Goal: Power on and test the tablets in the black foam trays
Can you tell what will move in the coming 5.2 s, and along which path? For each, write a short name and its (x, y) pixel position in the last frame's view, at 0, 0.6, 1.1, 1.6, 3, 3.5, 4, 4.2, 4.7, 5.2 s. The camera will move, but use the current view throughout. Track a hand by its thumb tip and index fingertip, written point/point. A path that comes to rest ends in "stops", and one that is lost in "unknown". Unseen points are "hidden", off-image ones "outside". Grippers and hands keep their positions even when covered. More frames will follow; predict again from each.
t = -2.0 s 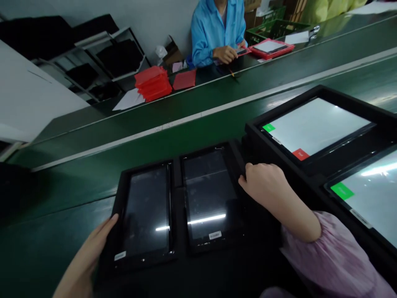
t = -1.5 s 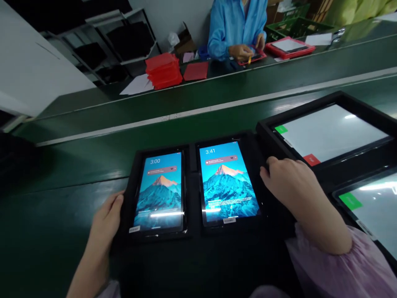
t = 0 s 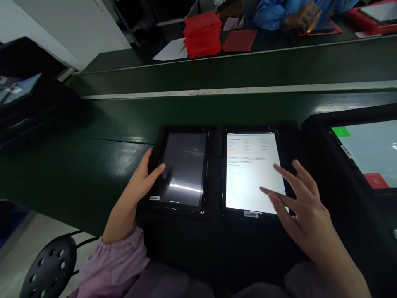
left hand: (162, 162)/(150, 148) (169, 191)/(151, 159) (169, 175)/(139, 151) (174, 196)/(151, 158) (168, 174)/(142, 153) (171, 172)/(146, 152) (159, 165)/(149, 153) (157, 166)/(149, 154) (159, 165)/(149, 154) (168, 180)/(141, 160)
right hand: (271, 197)/(258, 194) (270, 195)/(258, 188) (273, 196)/(259, 188) (271, 195)/(259, 192) (270, 195)/(261, 191) (271, 195)/(260, 191) (269, 199)/(258, 200) (263, 208)/(256, 216) (265, 197)/(254, 195) (250, 206)/(240, 205)

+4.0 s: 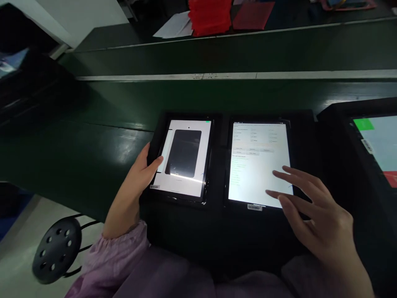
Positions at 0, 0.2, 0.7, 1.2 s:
left hand: (160, 153)/(150, 140) (158, 154)/(150, 142) (160, 153)/(150, 141) (170, 169)/(141, 147)
right hand: (278, 194)/(266, 194) (271, 203)/(262, 210) (273, 191)/(260, 189) (257, 200)/(245, 198)

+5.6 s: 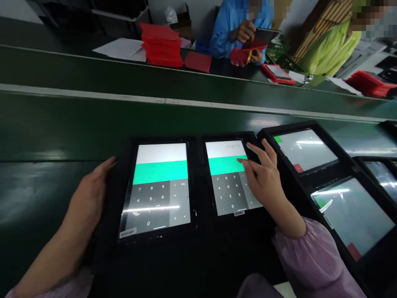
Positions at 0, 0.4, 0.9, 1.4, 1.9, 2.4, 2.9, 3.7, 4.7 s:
left hand: (114, 157)/(118, 151) (109, 169)/(120, 159) (119, 180)/(119, 158) (134, 180)/(119, 154) (128, 178)/(119, 156) (113, 169)/(119, 157) (129, 153)/(128, 139) (136, 152)/(138, 138) (146, 162)/(132, 133)
right hand: (243, 162)/(233, 166) (171, 171)/(170, 172) (174, 169)/(172, 175) (160, 181)/(153, 180) (172, 167)/(171, 172) (211, 151)/(204, 153) (227, 149)/(219, 151) (216, 162)/(208, 167) (222, 153)/(216, 157)

